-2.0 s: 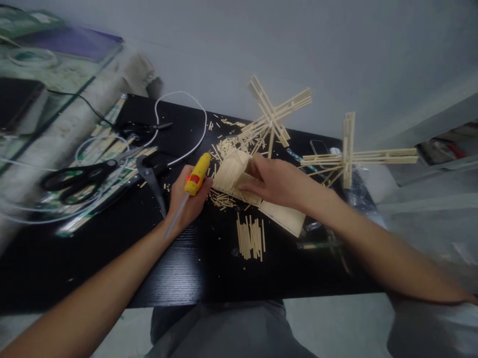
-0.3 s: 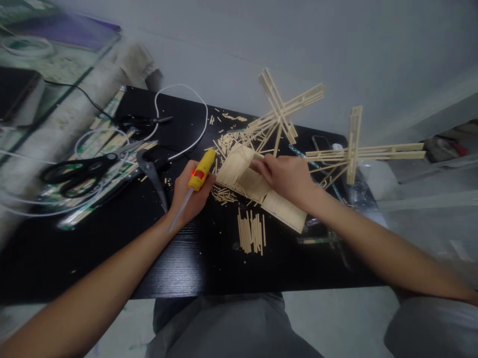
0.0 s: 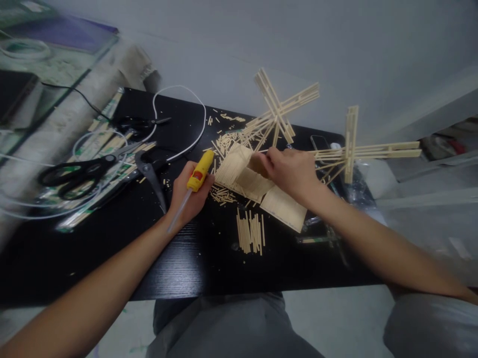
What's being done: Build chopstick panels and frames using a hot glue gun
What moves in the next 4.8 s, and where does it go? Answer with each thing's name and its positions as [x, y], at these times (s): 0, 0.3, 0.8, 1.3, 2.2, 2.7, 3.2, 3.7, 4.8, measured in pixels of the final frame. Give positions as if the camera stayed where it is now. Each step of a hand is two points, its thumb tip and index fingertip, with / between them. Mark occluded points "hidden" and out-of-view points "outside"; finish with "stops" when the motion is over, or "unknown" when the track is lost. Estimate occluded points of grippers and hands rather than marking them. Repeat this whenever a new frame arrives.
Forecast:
yellow hot glue gun: [201, 170] [200, 170] [200, 171] [201, 172] [198, 171] [196, 171] [188, 172] [189, 173] [199, 175]
right hand: [259, 153]/[272, 162] [292, 158]/[302, 174] [252, 221]/[262, 223] [279, 170]/[273, 172] [270, 162]/[268, 169] [269, 222]/[267, 229] [270, 211]/[269, 215] [248, 182]/[251, 177] [246, 181]/[242, 178]

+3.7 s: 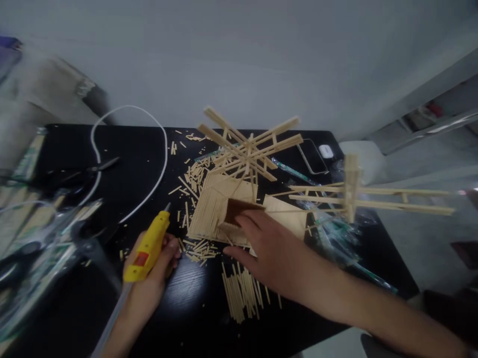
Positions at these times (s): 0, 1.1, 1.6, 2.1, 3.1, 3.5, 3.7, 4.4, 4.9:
yellow hot glue gun: [148, 247] [167, 236] stops
chopstick windmill model with box: [236, 201] [230, 194] [230, 193] [230, 193] [230, 194] [229, 195] [231, 194] [230, 195] [225, 199]
right hand: [226, 245]/[232, 229] [228, 228]/[223, 219] [231, 227]/[221, 215] unknown

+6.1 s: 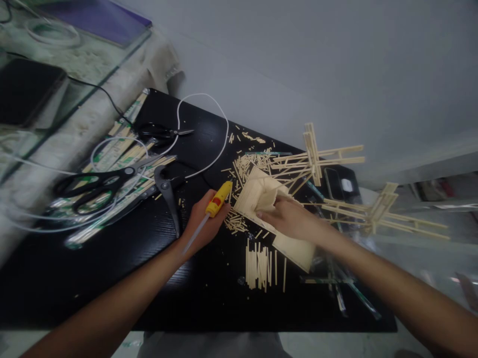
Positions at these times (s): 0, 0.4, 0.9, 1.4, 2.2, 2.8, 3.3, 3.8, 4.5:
right hand: [257, 212]/[258, 210] [264, 215]/[256, 209] [263, 210]/[259, 208] [260, 212]/[257, 207] [258, 211]/[254, 208] [256, 207]/[253, 210] [256, 201]/[261, 214] [269, 197]/[263, 199] [273, 204]/[277, 215]

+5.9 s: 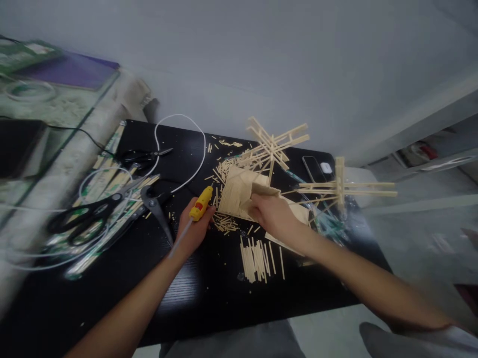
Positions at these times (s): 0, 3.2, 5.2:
yellow hot glue gun: [201, 204] hidden [130, 191]
chopstick windmill model with box: [252, 184] [225, 214] [218, 271]
right hand: [254, 207]/[252, 206] [253, 273]/[245, 243] [201, 332]/[204, 327]

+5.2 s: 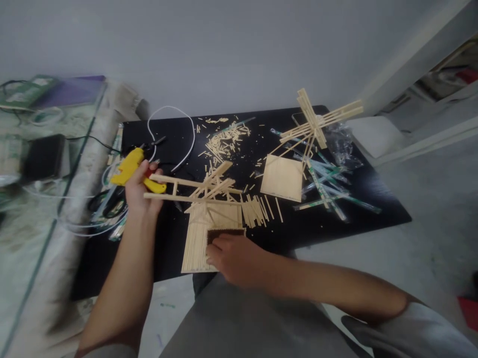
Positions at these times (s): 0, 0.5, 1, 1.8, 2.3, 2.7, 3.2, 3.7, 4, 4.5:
yellow hot glue gun: [131, 167] [125, 169] [123, 169] [123, 169] [123, 167] [125, 169] [134, 166] [157, 168] [188, 179] [226, 198]
chopstick windmill model with box: [218, 221] [220, 189] [226, 159] [218, 177] [218, 168] [221, 165] [224, 150] [226, 149] stops
short wooden stick: hidden hidden hidden hidden hidden hidden hidden [235, 162] [253, 171] [251, 189]
left hand: [150, 158]/[145, 165] [146, 159]/[139, 165] [145, 161]/[138, 164] [144, 163]/[137, 167] [144, 164]/[136, 167] [146, 163]/[138, 169] [156, 163]/[148, 168] [182, 170]/[170, 173] [207, 185]/[195, 182] [223, 204]/[228, 194]
right hand: [211, 261]/[214, 260] [209, 221]/[214, 220] [219, 183]/[223, 183] [215, 205]/[220, 207] [213, 197]/[219, 198] [217, 193]/[221, 194] [222, 174]/[224, 172] [238, 156]/[228, 158] [260, 167]/[253, 165] [261, 189]/[246, 188]

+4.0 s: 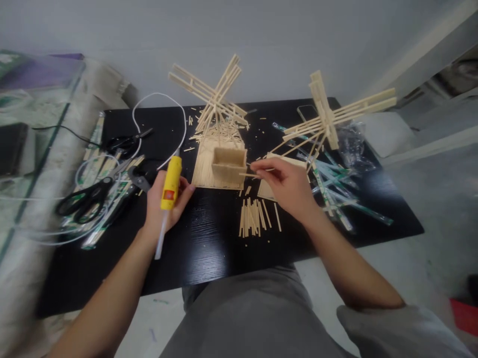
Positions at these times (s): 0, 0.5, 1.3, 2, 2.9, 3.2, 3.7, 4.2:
yellow hot glue gun: [171, 183] [217, 204] [216, 198] [205, 191] [211, 201] [206, 205] [205, 200] [205, 200]
short wooden stick: [249, 175] [247, 193] hidden hidden hidden hidden hidden hidden
bunch of cut chopstick pieces: [253, 217] [253, 217] [253, 217] [253, 217] [249, 221] [242, 219] [245, 216] [247, 218]
left hand: [195, 190]/[181, 185] [215, 209]/[220, 198] [216, 202]/[217, 194] [216, 194]/[205, 194] [204, 214]/[206, 201] [197, 217]/[199, 205] [238, 233]/[236, 220] [241, 233]/[245, 219]
right hand: [258, 171]/[249, 168] [258, 193]/[241, 192] [250, 181]/[243, 178] [251, 186]/[247, 188] [258, 233]/[254, 229] [253, 239]/[245, 227] [252, 243]/[242, 213] [249, 239]/[239, 207]

